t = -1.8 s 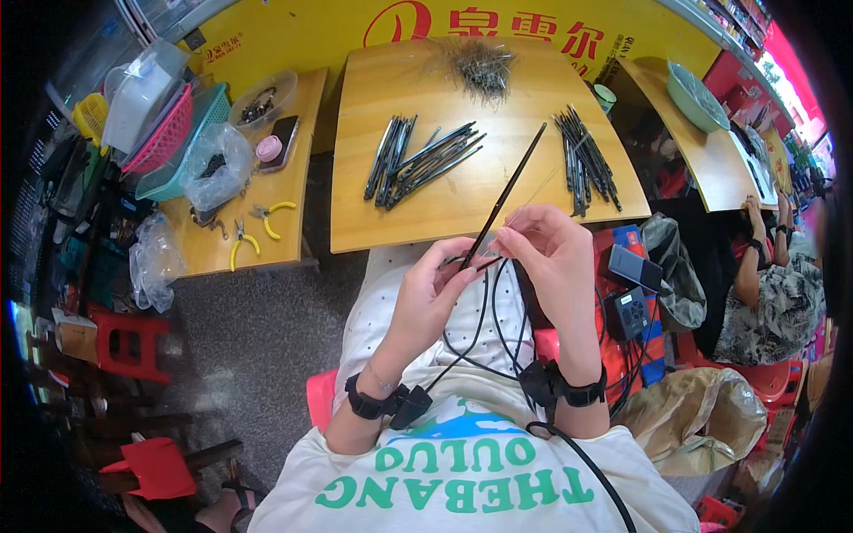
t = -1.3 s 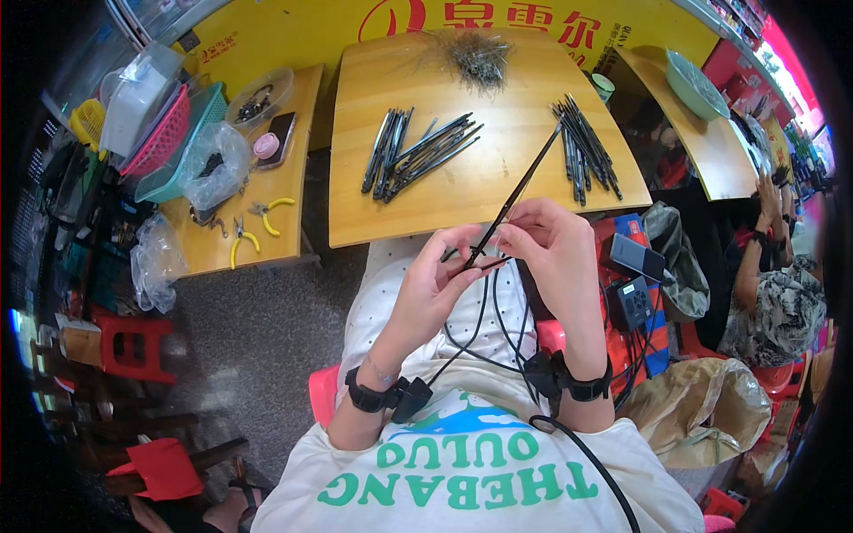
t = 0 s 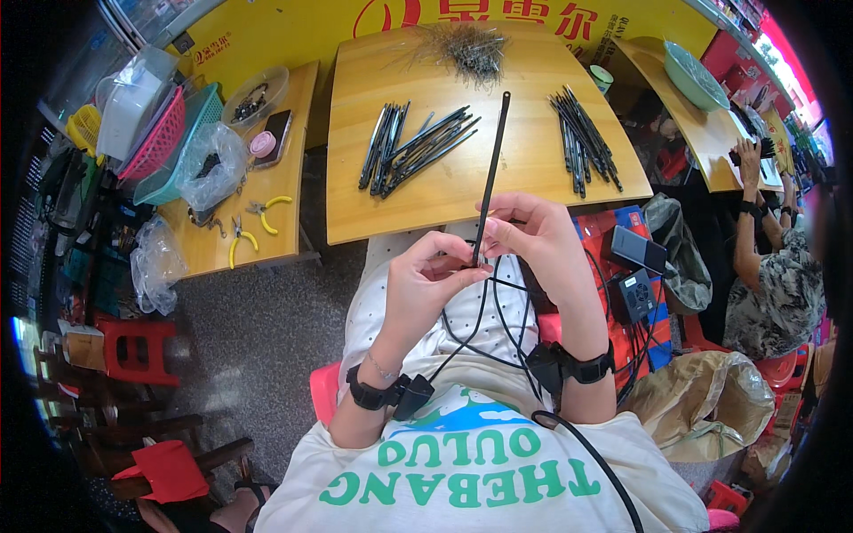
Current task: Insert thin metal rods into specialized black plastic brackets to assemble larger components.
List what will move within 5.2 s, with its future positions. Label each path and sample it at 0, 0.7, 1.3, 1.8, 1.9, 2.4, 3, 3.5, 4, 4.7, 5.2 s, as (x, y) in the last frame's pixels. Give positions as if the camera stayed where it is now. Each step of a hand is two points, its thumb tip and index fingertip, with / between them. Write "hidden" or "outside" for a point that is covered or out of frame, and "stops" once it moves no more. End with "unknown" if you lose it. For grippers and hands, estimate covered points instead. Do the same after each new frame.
black hinged plastic bracket: (489, 189) (475, 191) (415, 210) (454, 203) (479, 196) (494, 189) (500, 190) (500, 199) (506, 193) (480, 195) (495, 195)
thin metal rod: hidden (511, 190) (532, 193) (522, 182) (519, 179) (510, 168) (518, 164) (520, 168) (521, 172) (539, 164) (538, 163)
left hand: (479, 275)/(467, 255) (477, 270)/(464, 253) (449, 242)/(432, 232) (467, 255)/(456, 239) (473, 260)/(462, 243) (483, 268)/(473, 245) (486, 278)/(477, 256) (483, 268)/(478, 255) (482, 279)/(484, 250) (480, 268)/(477, 240) (479, 267)/(476, 242)
right hand: (488, 224)/(480, 209) (493, 218)/(489, 207) (484, 218)/(488, 214) (493, 208)/(503, 182) (494, 208)/(505, 174) (493, 211)/(508, 165) (507, 200)/(508, 196) (505, 202)/(510, 207) (510, 199)/(512, 205) (520, 193)/(519, 194) (515, 198)/(519, 198)

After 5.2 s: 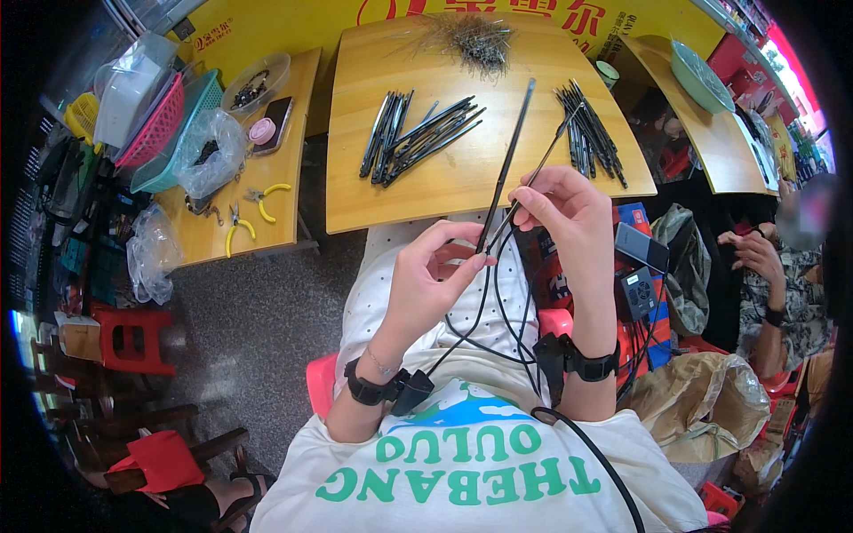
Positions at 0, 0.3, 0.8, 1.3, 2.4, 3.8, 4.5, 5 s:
black hinged plastic bracket: (501, 187) (508, 186) (513, 185) (522, 188) (520, 178) (525, 124) (586, 133) hidden
thin metal rod: (546, 155) (549, 159) (549, 160) (551, 163) (538, 167) (529, 104) (585, 123) hidden
left hand: (482, 260)/(480, 233) (483, 257)/(478, 234) (481, 260)/(477, 236) (483, 261)/(479, 240) (472, 254)/(468, 232) (469, 246)/(465, 223) (411, 229)/(402, 207) (403, 223)/(399, 207)
right hand: (522, 190)/(526, 190) (524, 188)/(528, 193) (526, 186)/(528, 182) (525, 189)/(527, 182) (514, 186)/(517, 183) (514, 159)/(513, 146) (594, 132)/(604, 128) (463, 154)/(458, 146)

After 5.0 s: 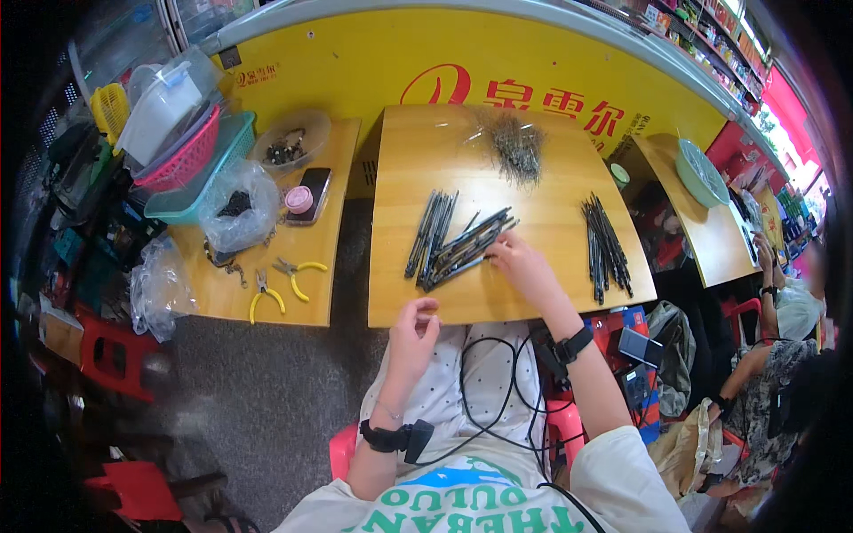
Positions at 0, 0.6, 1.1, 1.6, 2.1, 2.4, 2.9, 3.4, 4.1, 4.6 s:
black hinged plastic bracket: hidden (467, 279) (460, 291) (385, 277) (376, 276) (377, 320) (359, 302) (353, 302) (512, 286) (523, 322)
black hinged plastic bracket: hidden (482, 268) (486, 261) (476, 256) (494, 243) stops
thin metal rod: hidden hidden hidden hidden hidden hidden hidden (502, 91) (553, 289) (592, 288)
left hand: (437, 320)/(433, 304) (442, 316)/(435, 301) (441, 322)/(433, 307) (372, 302)/(365, 288) (381, 314)/(377, 295) (386, 341)/(383, 325) (379, 346)/(380, 336) (377, 345)/(377, 335) (483, 338)/(479, 322) (513, 365)/(510, 349)
right hand: (497, 260)/(493, 252) (495, 275)/(489, 269) (490, 272)/(486, 265) (528, 230)/(527, 224) (538, 143)/(537, 140) (523, 130)/(522, 127) (509, 124)/(506, 123) (521, 82)/(518, 81) (550, 305)/(545, 292) (566, 328)/(569, 319)

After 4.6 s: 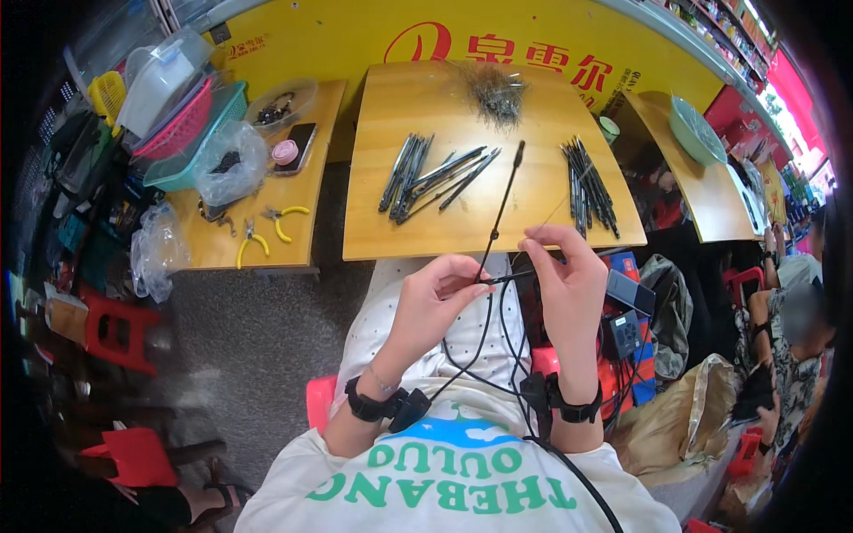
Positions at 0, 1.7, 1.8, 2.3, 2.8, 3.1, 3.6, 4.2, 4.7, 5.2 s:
black hinged plastic bracket: (490, 245) (454, 244) (446, 240) (382, 191) (424, 190) (480, 222) (496, 252) (500, 277) (500, 284) (500, 293)
thin metal rod: (557, 204) (550, 195) (552, 196) (568, 196) (559, 206) (534, 198) (519, 202) (515, 202) stops
left hand: (482, 290)/(478, 274) (476, 277)/(475, 269) (464, 267)/(465, 261) (373, 234)/(397, 228) (455, 268)/(433, 235) (489, 296)/(484, 283) (495, 306)/(488, 293) (497, 309)/(493, 294) (494, 310)/(493, 298) (489, 310)/(488, 298)
right hand: (531, 245)/(535, 237) (535, 248)/(532, 236) (537, 247)/(533, 235) (555, 243)/(547, 228) (539, 265)/(533, 250) (523, 252)/(517, 243) (512, 252)/(507, 244) unknown

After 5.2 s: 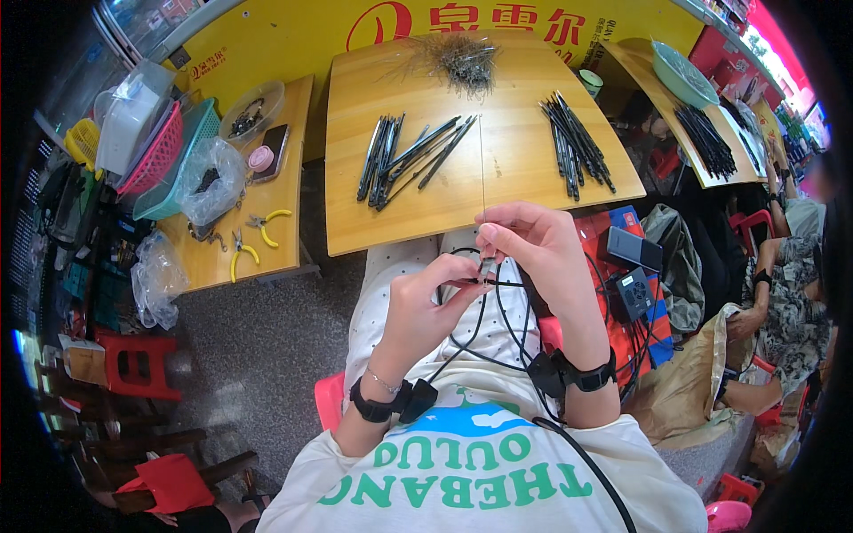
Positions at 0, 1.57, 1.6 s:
black hinged plastic bracket: (488, 270) (477, 188) (481, 188)
thin metal rod: (482, 176) (528, 174) (529, 173)
left hand: (479, 290)/(476, 277) (469, 268)/(461, 255) (471, 270)/(463, 256)
right hand: (487, 230)/(479, 223) (504, 209)/(508, 186) (504, 208)/(509, 184)

